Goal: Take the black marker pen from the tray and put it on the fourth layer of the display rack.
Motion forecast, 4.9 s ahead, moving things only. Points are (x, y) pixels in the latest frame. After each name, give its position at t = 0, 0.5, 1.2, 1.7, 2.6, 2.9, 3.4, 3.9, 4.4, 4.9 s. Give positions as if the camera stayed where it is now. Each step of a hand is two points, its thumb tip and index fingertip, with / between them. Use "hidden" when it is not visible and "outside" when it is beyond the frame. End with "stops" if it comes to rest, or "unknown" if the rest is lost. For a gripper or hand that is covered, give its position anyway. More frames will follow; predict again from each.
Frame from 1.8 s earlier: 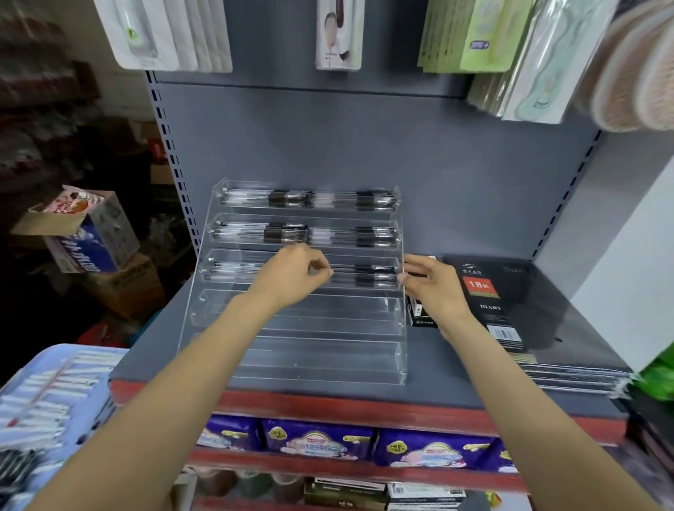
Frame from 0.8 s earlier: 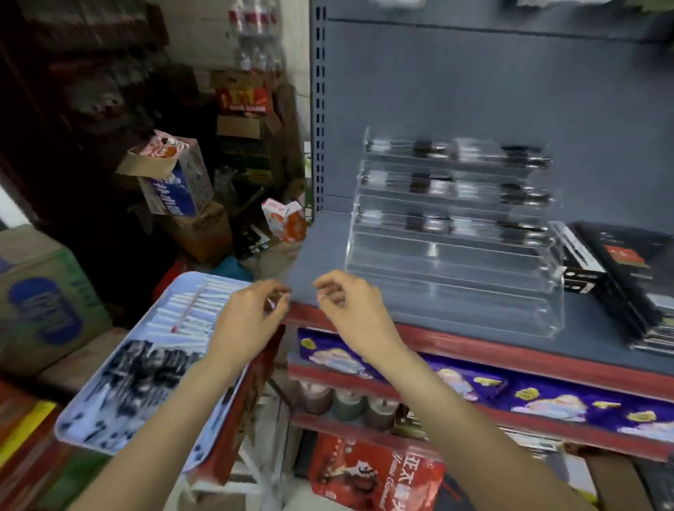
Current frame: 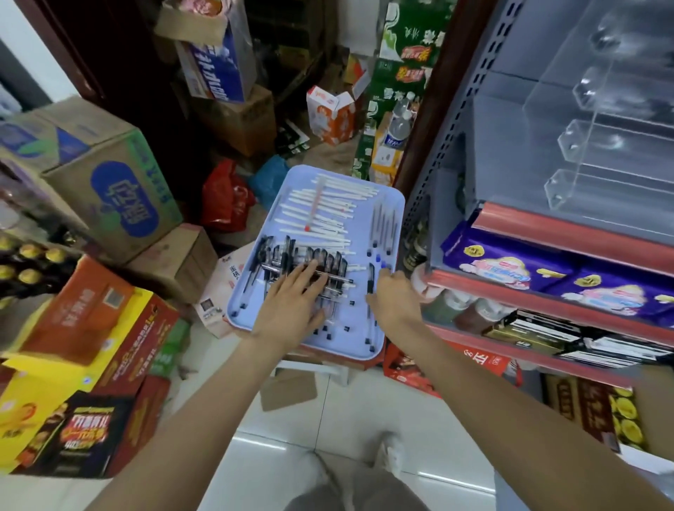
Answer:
black marker pen: (371, 287) (366, 281) (379, 266) (599, 153) (671, 91) (659, 97) outside hidden hidden hidden
black marker pen: (384, 301) (370, 300) (388, 243) (630, 139) outside outside outside outside outside outside
left hand: (327, 303)/(326, 267) (324, 304)/(326, 269) (384, 275)/(378, 270) (553, 188)/(543, 199) (648, 66)/(644, 71) (622, 71)/(624, 72) (658, 61)/(651, 59) outside outside outside
right hand: (369, 292)/(384, 273) (368, 291)/(379, 292) (385, 238)/(391, 234) (601, 159)/(641, 115) outside outside outside outside outside outside

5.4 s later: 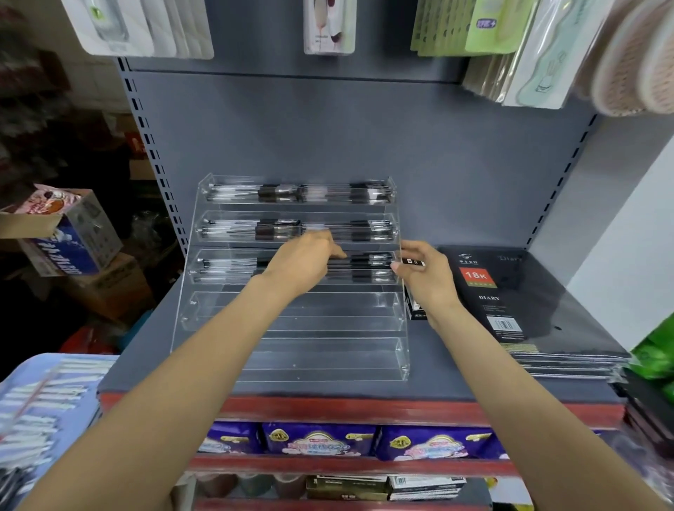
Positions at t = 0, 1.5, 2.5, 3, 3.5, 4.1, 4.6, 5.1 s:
black marker pen: hidden hidden hidden outside (20, 466) (50, 454) (25, 447) outside
black marker pen: hidden hidden hidden outside (18, 480) outside outside outside
left hand: (312, 255)/(345, 246) outside outside outside outside outside outside outside
right hand: (394, 261)/(396, 240) outside/(10, 468) outside/(17, 460) outside (24, 489)/(25, 480) (23, 501)/(56, 476) (23, 488)/(15, 490) outside

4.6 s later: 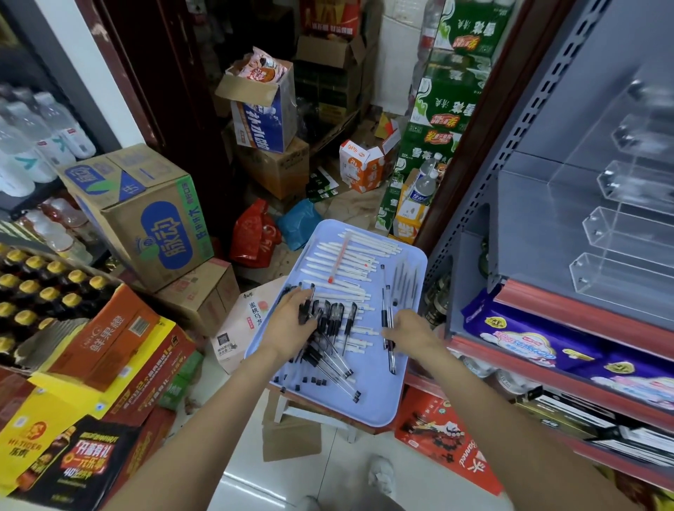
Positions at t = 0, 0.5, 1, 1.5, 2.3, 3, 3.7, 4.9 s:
black marker pen: (384, 297) (441, 208) outside outside outside hidden hidden hidden
black marker pen: (391, 346) (491, 209) outside outside outside outside hidden hidden
left hand: (316, 314)/(312, 284) (442, 199)/(430, 179) outside/(662, 123) (632, 200)/(620, 164) (637, 200)/(620, 164) (641, 197)/(620, 168) (354, 272)/(357, 269) (314, 329)/(303, 292)
right hand: (383, 327)/(398, 329) (487, 239)/(480, 239) outside outside outside outside (432, 270)/(418, 259) (348, 310)/(347, 298)

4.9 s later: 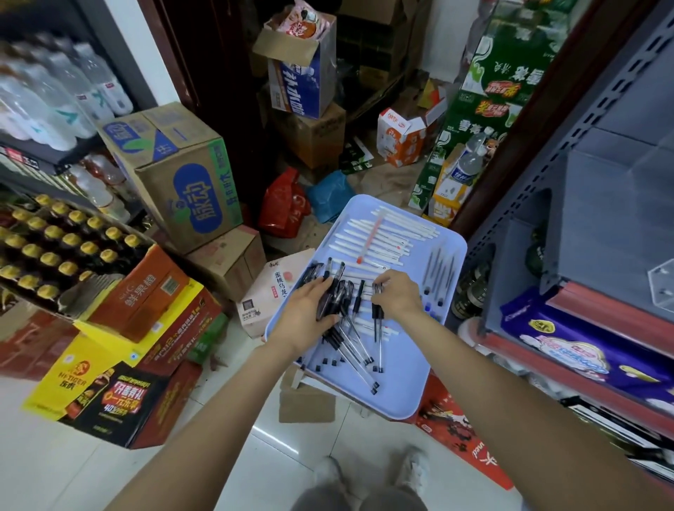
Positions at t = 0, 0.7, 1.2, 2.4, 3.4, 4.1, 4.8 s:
black marker pen: (376, 316) (521, 222) outside outside hidden hidden hidden
black marker pen: (380, 335) (528, 229) outside outside outside hidden hidden
left hand: (338, 311)/(330, 271) (488, 237)/(489, 232) outside outside outside (366, 260)/(371, 252) (337, 312)/(336, 274)
right hand: (376, 295)/(375, 281) (548, 206)/(567, 195) outside outside outside (434, 288)/(427, 267) (352, 316)/(360, 311)

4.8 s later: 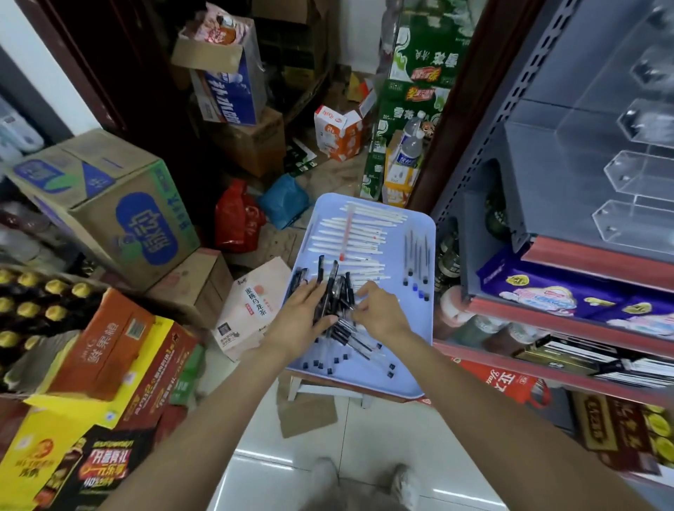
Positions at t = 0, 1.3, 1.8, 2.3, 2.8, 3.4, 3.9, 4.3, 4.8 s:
black marker pen: (349, 295) (667, 189) outside (673, 175) outside stops
black marker pen: (343, 295) (653, 184) outside outside outside (666, 177) hidden hidden hidden
black marker pen: hidden hidden hidden hidden hidden hidden hidden (364, 311) (351, 317)
left hand: (335, 312)/(324, 275) (593, 204)/(578, 213) (664, 134)/(663, 137) (673, 138)/(667, 142) outside (659, 162)/(654, 117) (581, 182)/(586, 167) (346, 275)/(345, 262) (339, 288)/(339, 287)
right hand: (349, 312)/(356, 306) outside outside outside outside outside (665, 179)/(652, 172) (416, 281)/(407, 267) (353, 298)/(373, 288)

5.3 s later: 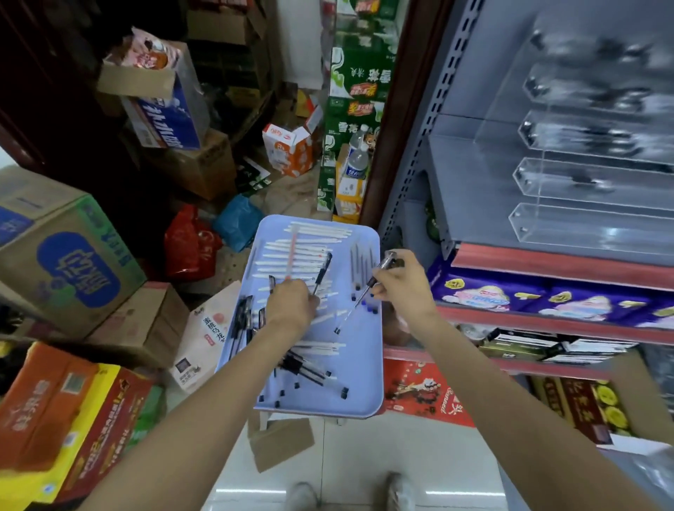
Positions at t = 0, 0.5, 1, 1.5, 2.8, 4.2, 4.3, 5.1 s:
black marker pen: (365, 291) (633, 170) (613, 177) (585, 179) hidden hidden hidden hidden
black marker pen: (320, 276) (507, 164) (561, 148) (582, 156) (588, 178) hidden hidden hidden
black marker pen: hidden hidden hidden hidden hidden (275, 295) (282, 292) (335, 257)
left hand: (311, 297)/(307, 311) (484, 183)/(485, 184) (538, 156)/(539, 154) (560, 155)/(558, 154) (546, 168)/(543, 152) (262, 341)/(261, 309) (262, 338)/(262, 309) (331, 291)/(330, 282)
right hand: (377, 270)/(384, 257) (654, 159)/outside (626, 172)/(633, 173) (622, 169)/(615, 164) (604, 169)/(596, 169) (286, 319)/(293, 319) (286, 320)/(294, 317) (331, 260)/(331, 262)

